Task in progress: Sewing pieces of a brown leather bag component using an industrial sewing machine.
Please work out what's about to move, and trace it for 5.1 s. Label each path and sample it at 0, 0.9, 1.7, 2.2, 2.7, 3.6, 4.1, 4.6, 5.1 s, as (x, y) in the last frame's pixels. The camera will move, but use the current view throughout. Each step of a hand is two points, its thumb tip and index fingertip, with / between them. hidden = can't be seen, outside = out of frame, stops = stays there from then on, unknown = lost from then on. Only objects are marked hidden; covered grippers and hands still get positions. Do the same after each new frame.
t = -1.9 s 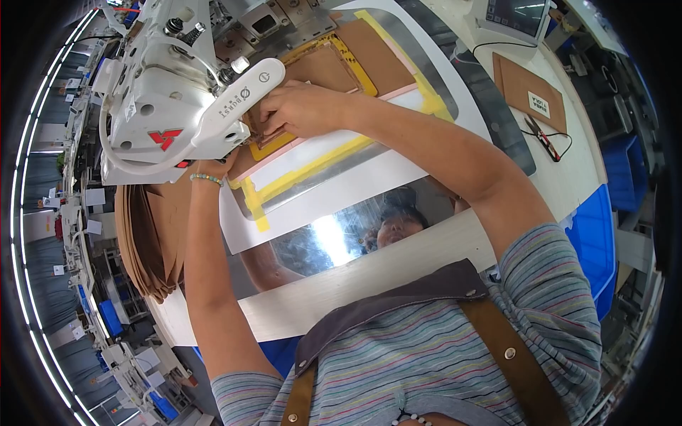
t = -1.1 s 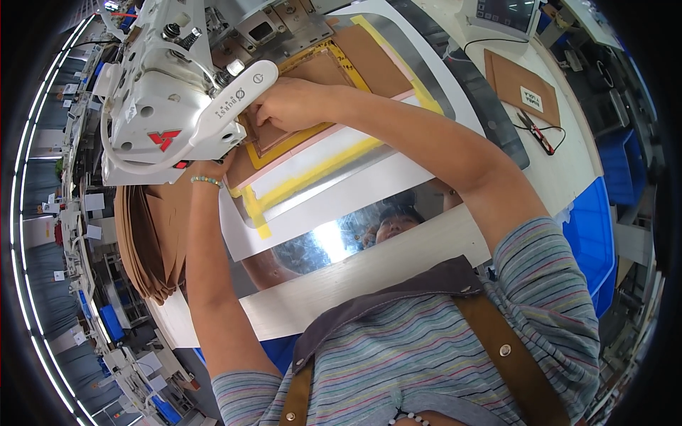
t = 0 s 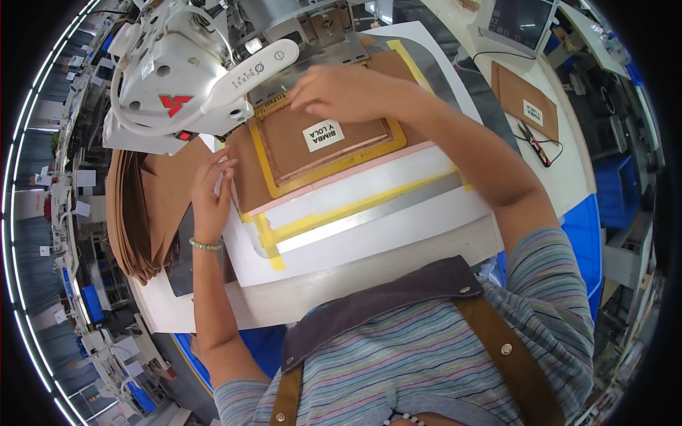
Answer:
brown leather panel with labeled pocket: (322, 136) (326, 130) (291, 137) (267, 146) (247, 156) (230, 165) (230, 156) (238, 143) (228, 133)
left hand: (228, 172)/(233, 163) (318, 163)/(317, 128) (326, 156)/(319, 122) (310, 155)/(298, 123) (289, 161)/(277, 131) (269, 201)/(269, 173) (276, 197)/(274, 166) (271, 188)/(267, 157) (267, 151)/(263, 127)
right hand: (312, 110)/(300, 107) (377, 109)/(355, 93) (352, 117)/(332, 100) (325, 129)/(309, 114) (294, 144)/(285, 128) (303, 188)/(281, 183) (303, 186)/(283, 181) (293, 178)/(282, 171) (306, 163)/(290, 148)

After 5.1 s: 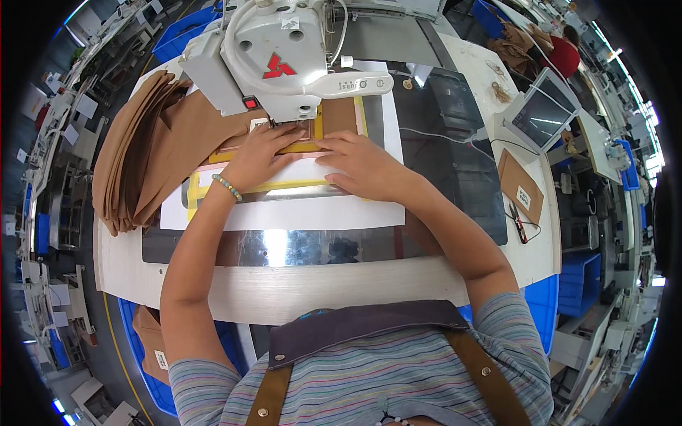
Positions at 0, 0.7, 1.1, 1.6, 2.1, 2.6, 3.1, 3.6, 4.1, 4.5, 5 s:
brown leather panel with labeled pocket: (272, 126) (275, 129) (273, 132) (273, 132) (353, 113) (258, 132) (133, 256) (173, 345) (166, 346) (161, 344) (161, 344)
plain brown leather panel: (192, 133) (178, 140) (165, 151) (166, 143) (174, 190) stops
left hand: (296, 158)/(300, 135) (197, 149)/(191, 129) (176, 157)/(170, 141) (178, 149)/(169, 147) (273, 130)/(273, 112) (205, 118)/(203, 120) (99, 325)/(94, 323) (175, 391)/(170, 395) (183, 310)/(170, 301) (137, 250)/(132, 237) (312, 180)/(299, 147)
right hand: (331, 181)/(320, 163) (343, 168)/(333, 155) (347, 194)/(334, 181) (344, 183)/(339, 163) (360, 174)/(364, 165) (356, 175)/(360, 172) (365, 158)/(360, 151) (366, 159)/(367, 155) (372, 162)/(371, 157) (362, 103)/(364, 98) (331, 130)/(339, 129)

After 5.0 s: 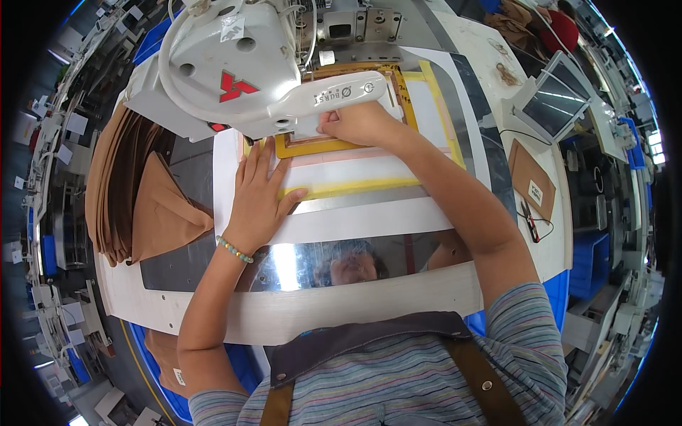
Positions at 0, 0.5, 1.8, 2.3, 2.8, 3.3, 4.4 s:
plain brown leather panel: (165, 213) (165, 213) (165, 213) (165, 213) (165, 213) (165, 213) (181, 184)
left hand: (304, 191)/(287, 154) (299, 181)/(284, 151) (298, 181)/(282, 154) (300, 181)/(284, 152) (303, 180)/(287, 151) (210, 231)/(199, 219) (194, 229)/(187, 207)
right hand: (321, 131)/(330, 129) (368, 111)/(365, 105) (387, 119)/(399, 117) (396, 128)/(396, 128) (322, 116)/(318, 125) (351, 138)/(337, 133) (246, 188)/(242, 177)

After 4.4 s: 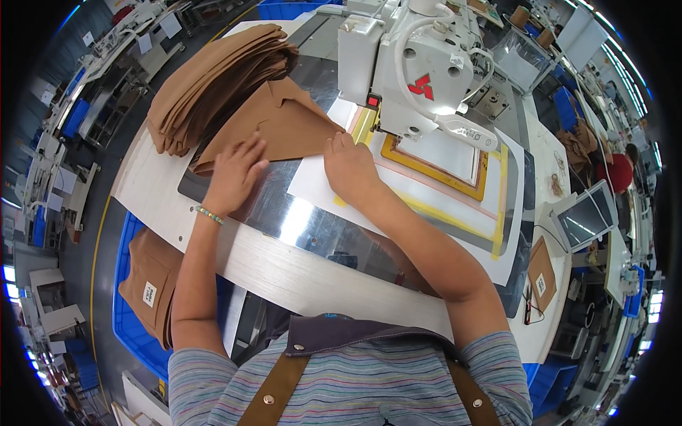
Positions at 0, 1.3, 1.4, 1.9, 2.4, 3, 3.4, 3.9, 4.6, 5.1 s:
plain brown leather panel: (275, 126) (290, 120) (290, 124) (277, 136) (307, 129) (434, 149) stops
left hand: (266, 168)/(269, 147) (202, 136)/(208, 113) (203, 132)/(211, 110) (200, 192)/(203, 184) (220, 165)/(225, 157) (350, 151)/(361, 146) (352, 169)/(362, 146) (348, 169)/(351, 140) (350, 171)/(353, 145) (345, 166)/(351, 140)
right hand: (332, 163)/(333, 153) (359, 164)/(359, 159) (360, 165)/(360, 160) (359, 166)/(355, 160) (390, 183)/(389, 179) (498, 217)/(498, 216) (483, 227)/(495, 209) stops

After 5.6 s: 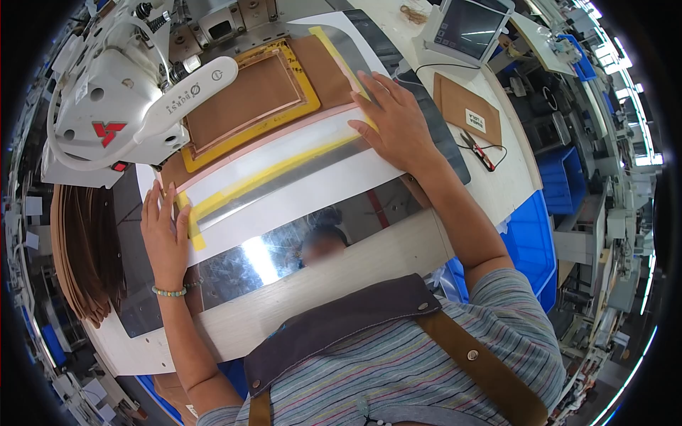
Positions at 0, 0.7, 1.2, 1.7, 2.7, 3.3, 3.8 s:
plain brown leather panel: (247, 102) (246, 103) (248, 102) (247, 102) (246, 101) (236, 113) (247, 104)
right hand: (352, 123)/(355, 96) (353, 103)/(345, 98) (363, 119)/(348, 104) (339, 137)/(330, 103) (349, 132)/(343, 103) stops

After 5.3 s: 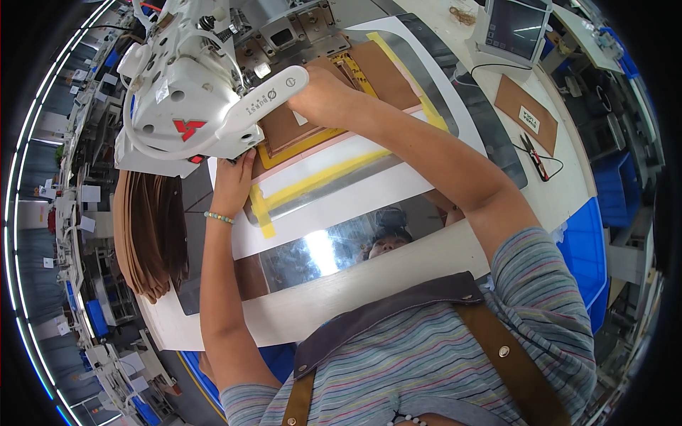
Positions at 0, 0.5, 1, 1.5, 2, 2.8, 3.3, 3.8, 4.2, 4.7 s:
plain brown leather panel: (304, 115) (316, 107) (313, 106) (310, 105) (312, 103) (322, 131) (329, 150) (329, 154) (326, 156) (317, 157)
brown pocket piece with white label: (300, 115) (312, 103) (311, 103) (308, 102) (311, 100) (315, 129) (325, 150) (328, 153) (325, 154) (315, 157)
left hand: (250, 154)/(251, 142) (242, 154)/(243, 138) (253, 138)/(259, 119) (250, 146)/(251, 123) (246, 147)/(247, 127) (240, 162)/(239, 152) (251, 183)/(253, 173) (292, 189)/(292, 164) (298, 189)/(296, 158) (305, 181)/(300, 154)
right hand: (302, 103)/(300, 103) (289, 145)/(273, 153) (289, 144)/(276, 151) (286, 142)/(273, 147) (285, 141)/(274, 144) (289, 136)/(276, 137) (300, 156)/(284, 153) (376, 131)/(360, 116) (376, 131)/(358, 115) (365, 135)/(350, 117)

